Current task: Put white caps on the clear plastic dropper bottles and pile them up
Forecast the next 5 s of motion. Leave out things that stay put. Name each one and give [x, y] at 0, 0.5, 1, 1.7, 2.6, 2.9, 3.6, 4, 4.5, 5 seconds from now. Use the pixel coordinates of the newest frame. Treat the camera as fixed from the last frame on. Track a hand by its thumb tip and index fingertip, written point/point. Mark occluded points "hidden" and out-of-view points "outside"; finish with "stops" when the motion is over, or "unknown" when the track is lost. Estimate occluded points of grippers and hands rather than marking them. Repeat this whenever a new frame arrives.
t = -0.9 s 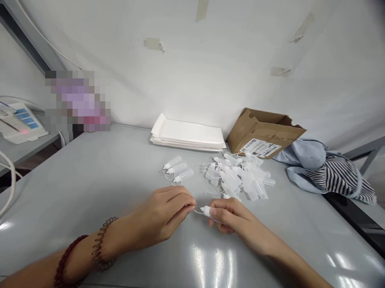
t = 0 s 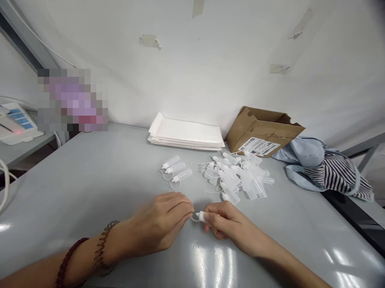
clear dropper bottle with white cap: [208, 218] [209, 217] [209, 219] [208, 220] [187, 177] [182, 173] stops
clear dropper bottle with white cap: hidden hidden hidden hidden [233, 174] [232, 176] [220, 183] [217, 189] [208, 198] [208, 198]
left hand: [187, 212]/[194, 220] [188, 214]/[196, 213] [188, 214]/[195, 220] [189, 217]/[197, 225] [173, 187]/[168, 197] [169, 183]/[163, 193] [187, 197]/[190, 190] [184, 193]/[189, 198] [185, 197]/[190, 200] [185, 197]/[191, 200]
right hand: [201, 214]/[209, 233] [204, 214]/[213, 234] [205, 216]/[214, 236] [203, 219]/[213, 238] [234, 174]/[229, 169] [230, 176]/[226, 170] [222, 188]/[215, 175] [220, 194]/[211, 181] [216, 203]/[201, 193] [217, 204]/[201, 194]

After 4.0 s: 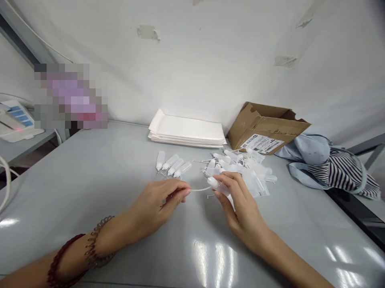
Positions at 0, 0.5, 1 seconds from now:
clear dropper bottle with white cap: [219, 186] [209, 196] [209, 196]
right hand: [221, 192]/[212, 179] [217, 201]/[202, 191] [218, 202]/[202, 192]

